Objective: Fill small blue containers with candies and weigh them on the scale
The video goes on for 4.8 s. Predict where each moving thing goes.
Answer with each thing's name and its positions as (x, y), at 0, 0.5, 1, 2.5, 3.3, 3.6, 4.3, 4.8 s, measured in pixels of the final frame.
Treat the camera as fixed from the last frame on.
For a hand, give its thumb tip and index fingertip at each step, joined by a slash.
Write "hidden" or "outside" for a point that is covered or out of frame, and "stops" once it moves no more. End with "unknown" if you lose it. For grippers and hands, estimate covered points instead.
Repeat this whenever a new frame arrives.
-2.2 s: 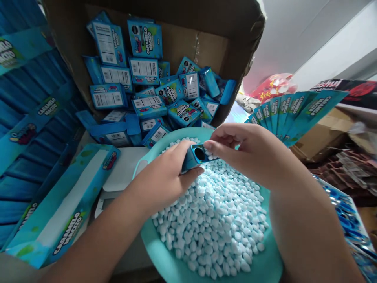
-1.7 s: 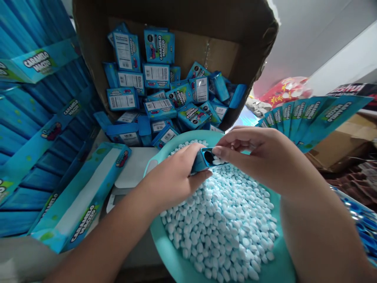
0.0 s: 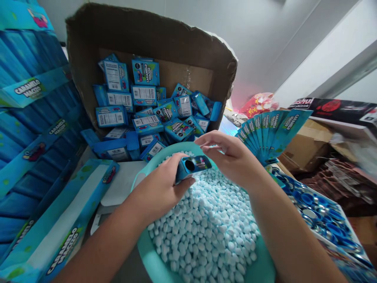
small blue candy tin: (191, 167) (180, 158) (176, 155) (194, 168) (196, 177) stops
handful of pale blue candies: hidden hidden hidden (232, 141) (209, 162) (208, 162) (210, 163) (211, 167)
left hand: (194, 176)/(192, 158) (187, 165)/(175, 148) (182, 159)/(173, 143) (201, 178)/(192, 161) (206, 187)/(204, 175) (206, 187)/(204, 175) (204, 186)/(205, 170) (204, 187)/(204, 166)
right hand: (203, 147)/(196, 144) (182, 176)/(182, 166) (172, 225)/(181, 177) (230, 122)/(233, 128) (213, 131)/(218, 142) (213, 133)/(217, 144) (224, 134)/(225, 156) (224, 133)/(223, 155)

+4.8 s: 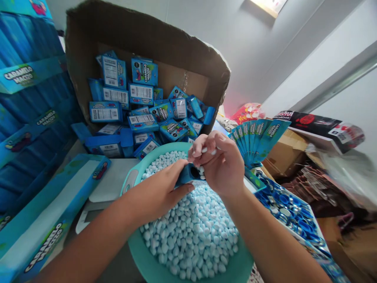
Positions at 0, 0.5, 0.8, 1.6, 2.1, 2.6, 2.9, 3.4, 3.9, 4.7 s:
small blue candy tin: (189, 174) (189, 173) (189, 173) (195, 184) (189, 171) (188, 172) (188, 173) stops
handful of pale blue candies: (201, 164) (202, 169) (201, 172) hidden hidden (196, 162) (197, 164) hidden hidden hidden
left hand: (194, 183)/(195, 164) (194, 183)/(195, 166) (194, 184)/(196, 167) (194, 195)/(201, 175) (191, 183)/(192, 168) (190, 183)/(192, 169) (190, 184)/(192, 170) (191, 184)/(193, 170) (192, 184)/(193, 169) (191, 187)/(195, 170)
right hand: (215, 133)/(212, 153) (214, 133)/(211, 151) (212, 135)/(210, 153) (208, 142)/(217, 164) (211, 141)/(216, 159) (196, 142)/(198, 156) (193, 143)/(194, 156) (198, 140)/(195, 154) (193, 146)/(191, 159) (197, 143)/(192, 152)

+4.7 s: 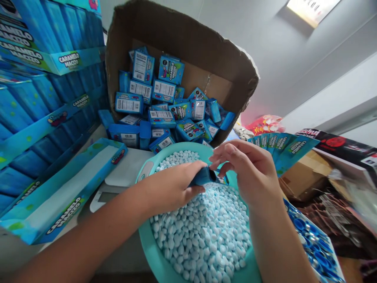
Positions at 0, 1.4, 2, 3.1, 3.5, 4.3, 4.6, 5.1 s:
small blue candy tin: (204, 176) (195, 154) (195, 159) (186, 140) (188, 142) (195, 151) (192, 160) (193, 163)
left hand: (206, 188)/(210, 172) (198, 161)/(195, 146) (199, 166)/(198, 150) (190, 140)/(182, 131) (192, 143)/(184, 134) (197, 157)/(188, 137) (199, 166)/(198, 148) (202, 170)/(202, 152)
right hand: (224, 143)/(215, 153) (213, 147)/(204, 142) (212, 149)/(205, 146) (165, 214)/(172, 163) (178, 195)/(181, 182) (221, 148)/(219, 143) (210, 150)/(207, 144) (204, 157)/(201, 151)

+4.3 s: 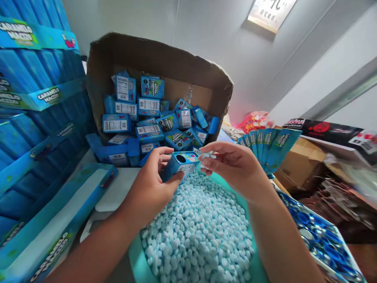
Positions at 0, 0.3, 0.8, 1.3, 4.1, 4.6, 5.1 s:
small blue candy tin: (181, 164) (180, 173) (181, 176) (183, 178) hidden (180, 174) (177, 172)
left hand: (184, 170)/(173, 151) (187, 178)/(185, 160) (190, 182)/(189, 164) (187, 185)/(190, 157) unknown
right hand: (201, 160)/(200, 154) (194, 162)/(192, 156) (189, 169)/(186, 163) (198, 157)/(189, 161) (191, 163)/(183, 163) (203, 168)/(199, 165) (183, 210)/(180, 197)

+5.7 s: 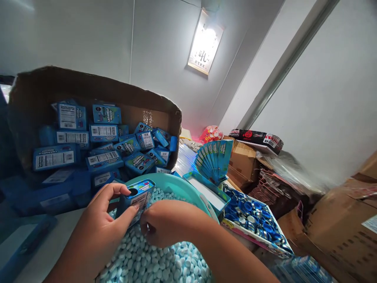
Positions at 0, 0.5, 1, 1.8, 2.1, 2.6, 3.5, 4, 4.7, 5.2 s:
small blue candy tin: (135, 200) (136, 201) (139, 197) (130, 209) (132, 208) (134, 208) (135, 208) (134, 206) (134, 203) (131, 202)
left hand: (140, 200)/(127, 194) (139, 202)/(128, 193) (138, 203)/(128, 194) (142, 204)/(137, 197) (142, 206)/(135, 192) (145, 206)/(138, 192) (145, 206)/(137, 195) unknown
right hand: (151, 241)/(150, 240) (143, 254)/(151, 250) (130, 263)/(134, 240) (140, 201)/(135, 200) (140, 200)/(135, 187) (139, 200)/(134, 187) (156, 184)/(142, 180) (148, 225)/(147, 219) (153, 230)/(149, 235) (145, 225)/(140, 235)

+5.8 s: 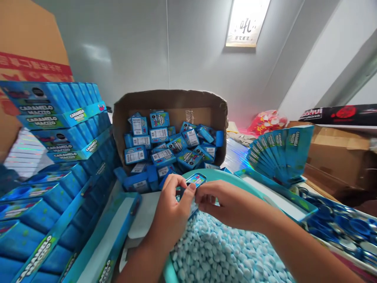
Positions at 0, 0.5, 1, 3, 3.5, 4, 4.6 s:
small blue candy tin: (193, 191) (192, 202) (193, 202) hidden hidden (196, 196) (197, 198)
left hand: (191, 182)/(188, 192) (179, 179)/(191, 196) (187, 179)/(191, 195) unknown
right hand: (200, 206)/(200, 211) (200, 190)/(198, 194) (198, 192)/(196, 193) unknown

